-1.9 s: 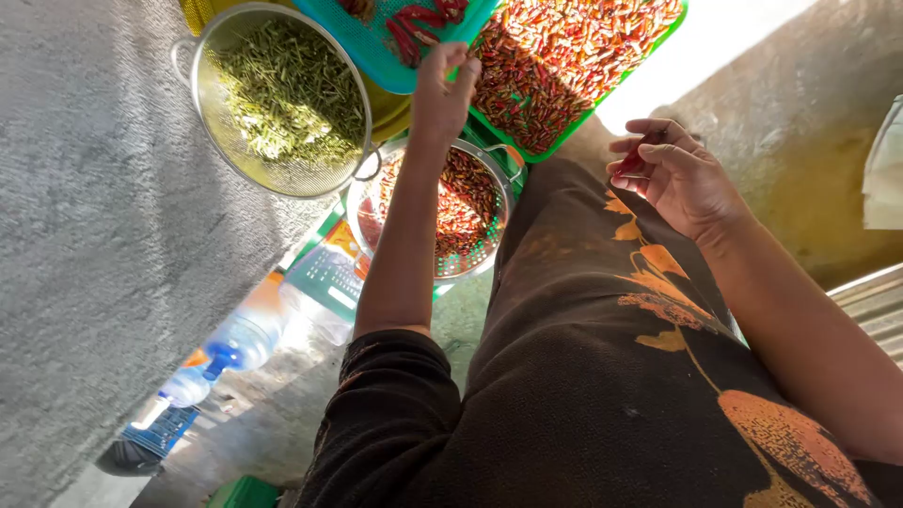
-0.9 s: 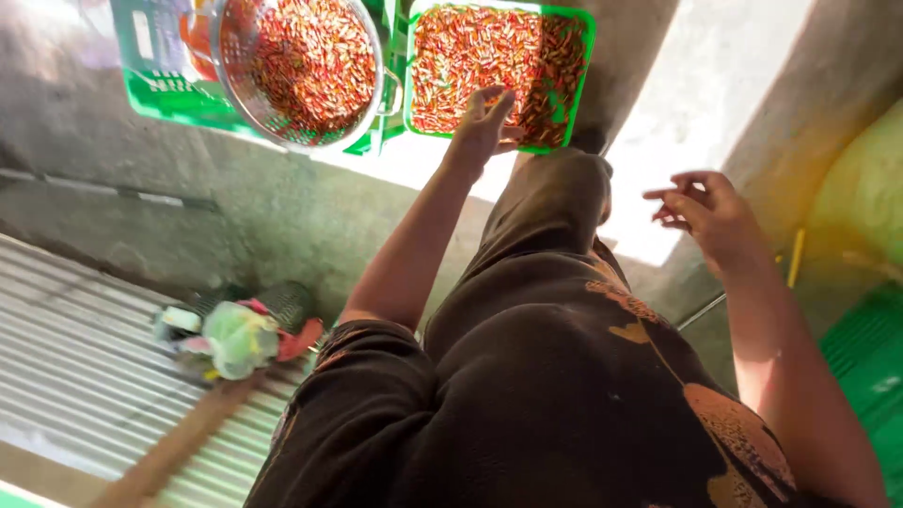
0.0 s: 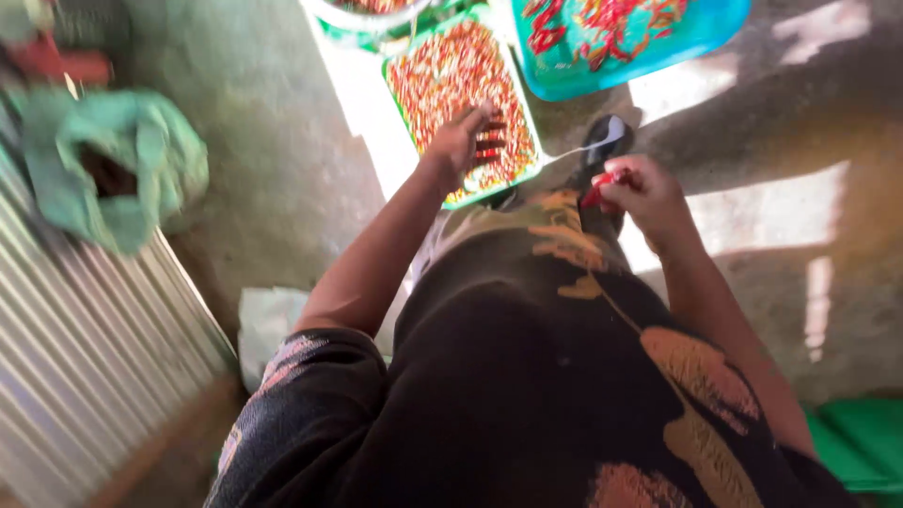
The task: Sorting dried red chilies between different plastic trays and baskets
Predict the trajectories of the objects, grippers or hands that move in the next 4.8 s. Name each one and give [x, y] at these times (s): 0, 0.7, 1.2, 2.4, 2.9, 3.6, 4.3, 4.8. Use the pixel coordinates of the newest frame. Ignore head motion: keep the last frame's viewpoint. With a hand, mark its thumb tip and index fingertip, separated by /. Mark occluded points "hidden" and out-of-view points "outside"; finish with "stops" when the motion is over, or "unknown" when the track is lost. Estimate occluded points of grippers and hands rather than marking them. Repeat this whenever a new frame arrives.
large dried red chili: [598, 189] [527, 202] [516, 152] hidden hidden [504, 201] [505, 209] [502, 222]
pile of small orange-red chilies: [625, 25] [625, 25] [625, 25] [625, 25] outside outside outside outside
left hand: [493, 104]/[488, 106] [503, 179]/[523, 176] [494, 137]/[520, 138] [523, 150]/[539, 155] [512, 168]/[521, 169] [511, 192]/[518, 192] [511, 201]/[517, 199] [508, 212]/[515, 214]
right hand: [603, 185]/[608, 168] [529, 196]/[519, 179] [530, 153]/[506, 132] outside [585, 17]/[583, 26] [600, 33]/[597, 34] [581, 43]/[580, 41] [562, 50]/[554, 46]

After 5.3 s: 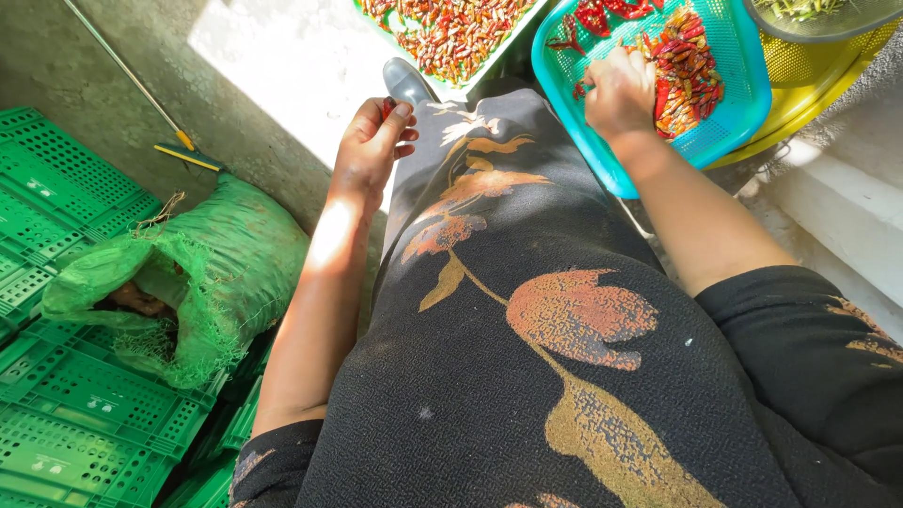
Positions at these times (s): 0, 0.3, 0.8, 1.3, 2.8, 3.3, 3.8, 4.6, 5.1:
large dried red chili: [388, 107] [388, 110] [386, 109] [394, 100] [398, 111] [407, 109] [408, 95] [404, 90] [403, 100]
pile of small orange-red chilies: [681, 76] [682, 74] [688, 78] [644, 90] [653, 103] [689, 99] [640, 118] [642, 116] [655, 109]
left hand: [404, 108]/[405, 113] [406, 110]/[406, 118] [403, 109]/[404, 116] [411, 102]/[412, 108] [413, 112]/[413, 118] [424, 109]/[424, 116] [426, 97]/[426, 105] [422, 92]/[422, 98] [421, 102]/[423, 105]
right hand: [602, 88]/[592, 86] [585, 60]/[593, 44] [609, 61]/[613, 46] [665, 78]/[658, 78] [650, 59]/[621, 33] [604, 78]/[602, 58] [672, 52]/[663, 32] [665, 91]/[660, 90] [652, 90]/[639, 88]

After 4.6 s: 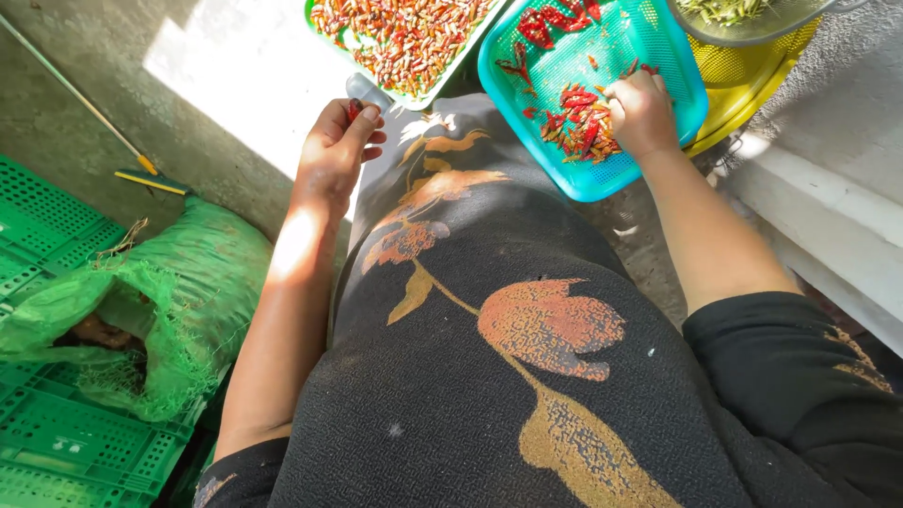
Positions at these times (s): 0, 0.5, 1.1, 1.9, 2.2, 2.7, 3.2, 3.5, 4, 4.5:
large dried red chili: [353, 110] [354, 119] [364, 119] [356, 116] [359, 121] [351, 128] [343, 127] [341, 123] [337, 127] [340, 130]
pile of small orange-red chilies: [590, 123] [600, 116] [602, 101] [602, 101] [602, 101] [602, 101] [602, 101] [602, 101] [592, 113] [590, 119]
left hand: [370, 111]/[373, 117] [371, 120]/[375, 123] [382, 120]/[384, 124] [373, 119]/[375, 124] [374, 121]/[376, 125] [369, 128]/[372, 131] [362, 124]/[363, 127] [362, 120]/[363, 122] [354, 126]/[358, 125] [358, 128]/[360, 130]
right hand: [614, 97]/[609, 95] [603, 96]/[591, 95] [617, 26]/[615, 18] [627, 84]/[618, 79] [610, 45]/[610, 44] [611, 41]/[608, 48] [565, 90]/[577, 97] [481, 163]/[481, 162] [602, 98]/[594, 96] [589, 96]/[594, 106]

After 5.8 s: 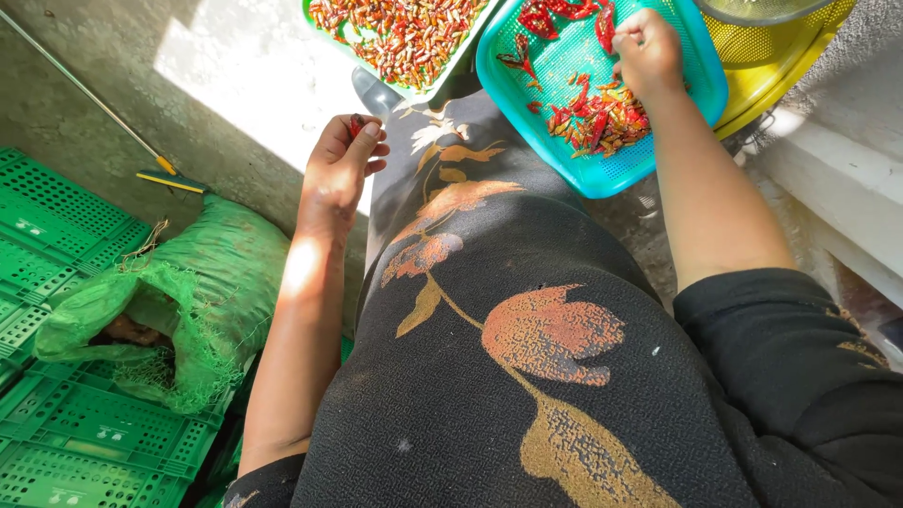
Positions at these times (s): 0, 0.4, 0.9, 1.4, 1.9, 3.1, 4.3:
large dried red chili: [356, 127] [363, 129] [358, 167] [309, 184] [274, 201] [269, 222] [251, 226]
pile of small orange-red chilies: [601, 119] [601, 119] [609, 120] [596, 140] stops
left hand: [374, 127]/[376, 127] [379, 129]/[381, 128] [302, 132]/[384, 136] [207, 176]/[329, 152] [265, 212]/[261, 200] [275, 227]/[263, 227] [240, 232]/[241, 232]
right hand: [617, 35]/[617, 37] [630, 47]/[636, 32] [577, 107]/[575, 98] [319, 172]/[320, 160] [288, 199]/[284, 195] [280, 226]/[274, 230] [271, 221]/[258, 227]

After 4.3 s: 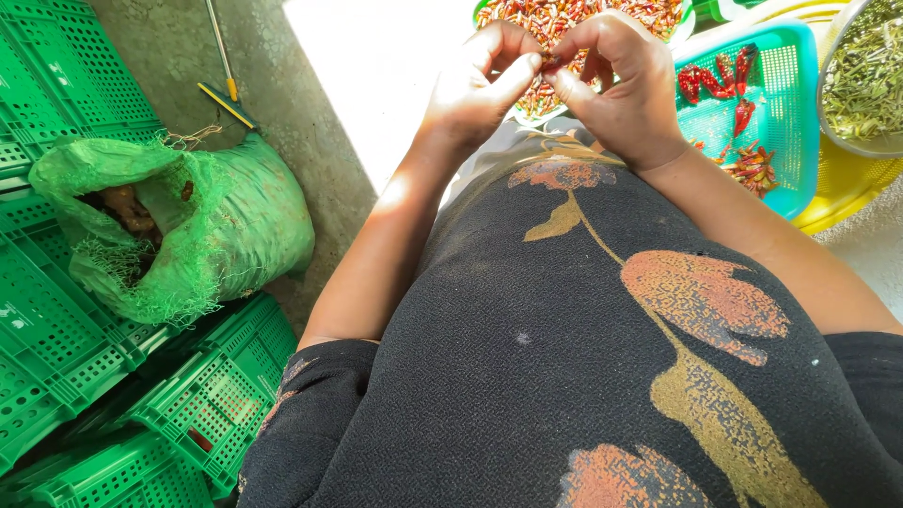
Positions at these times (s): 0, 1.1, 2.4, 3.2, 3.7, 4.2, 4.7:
large dried red chili: [546, 61] [551, 51] [543, 67] [538, 70] [539, 79] [537, 79] [544, 85]
left hand: [535, 60]/[532, 63] [546, 75]/[534, 88] [543, 87]/[524, 96] [529, 75]/[517, 85] [534, 81]/[520, 93] stops
right hand: [553, 70]/[562, 60] [558, 71]/[555, 73] [547, 84]/[554, 92] [546, 90]/[547, 93] [547, 92]/[546, 96] [548, 85]/[542, 87] [551, 80]/[553, 90]

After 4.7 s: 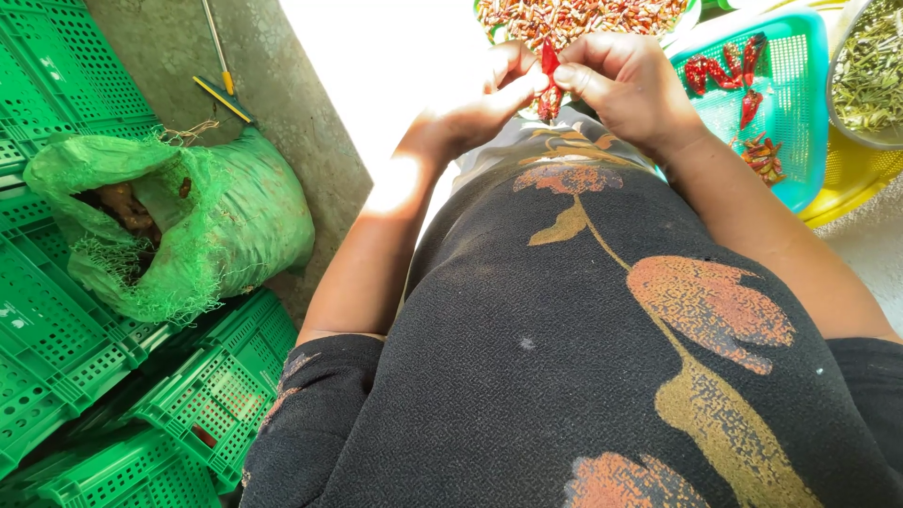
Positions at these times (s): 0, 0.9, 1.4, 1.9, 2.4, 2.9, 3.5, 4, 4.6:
large dried red chili: [549, 79] [547, 66] [555, 56] [549, 55] [555, 51] [537, 63] [543, 82] [556, 77] [569, 74]
left hand: [545, 78]/[529, 91] [534, 73]/[529, 78] [524, 74]/[531, 67] [527, 76]/[520, 79] [526, 74]/[521, 74] [516, 83]/[506, 82] [514, 91]/[504, 91] [524, 85]/[521, 79] [515, 92]/[522, 78]
right hand: [557, 73]/[559, 84] [558, 69]/[560, 66] [569, 53]/[570, 62] [548, 87]/[550, 58] [559, 85]/[557, 52] [569, 56]/[555, 48] [564, 58]/[567, 62] [583, 49]/[576, 56] [602, 54]/[593, 56]

